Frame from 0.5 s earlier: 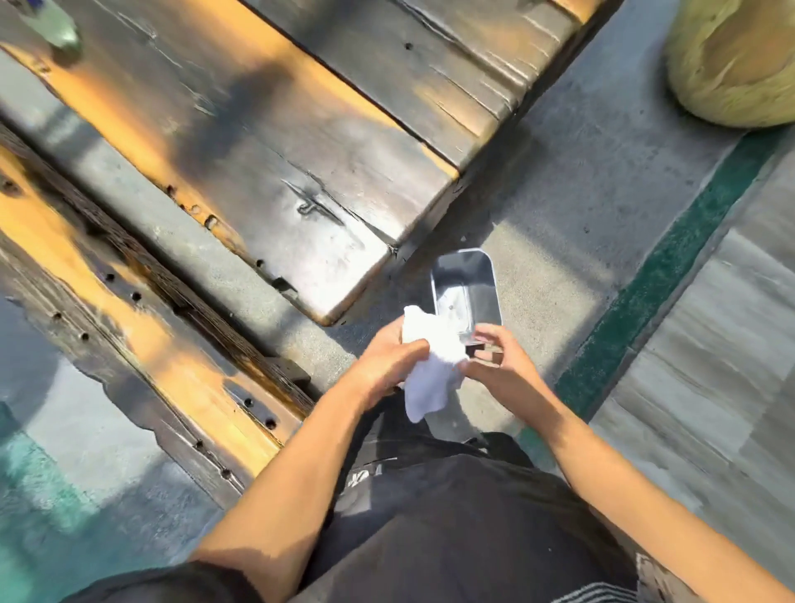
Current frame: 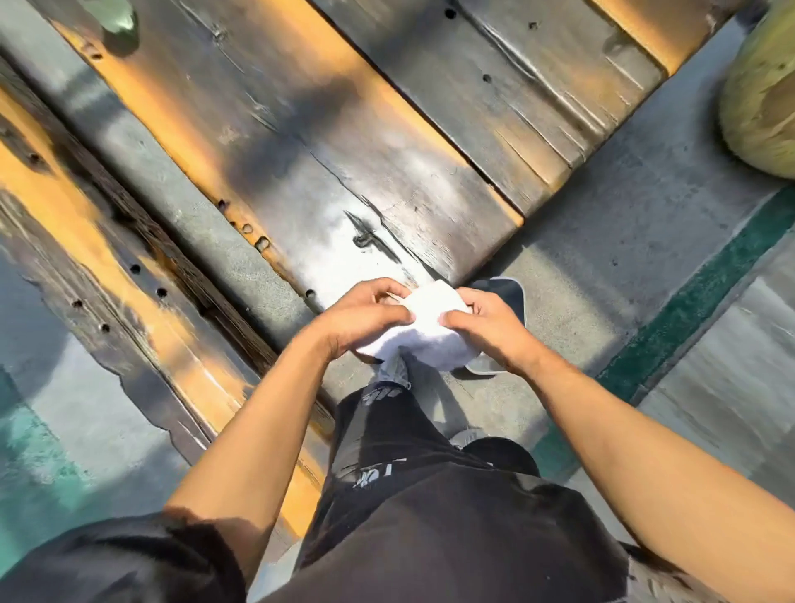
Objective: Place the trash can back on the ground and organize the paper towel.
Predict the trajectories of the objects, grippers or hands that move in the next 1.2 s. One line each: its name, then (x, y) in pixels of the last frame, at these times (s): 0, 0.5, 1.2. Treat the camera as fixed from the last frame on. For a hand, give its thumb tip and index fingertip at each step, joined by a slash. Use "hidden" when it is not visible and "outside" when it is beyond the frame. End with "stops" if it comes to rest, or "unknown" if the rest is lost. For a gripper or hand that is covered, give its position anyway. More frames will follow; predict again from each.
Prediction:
white paper towel: (426, 326) (395, 304) (371, 298)
left hand: (410, 323)/(410, 309) (356, 312)/(348, 304) (347, 318)/(334, 323)
right hand: (438, 319)/(439, 316) (420, 280)/(419, 278) (417, 301)/(421, 277)

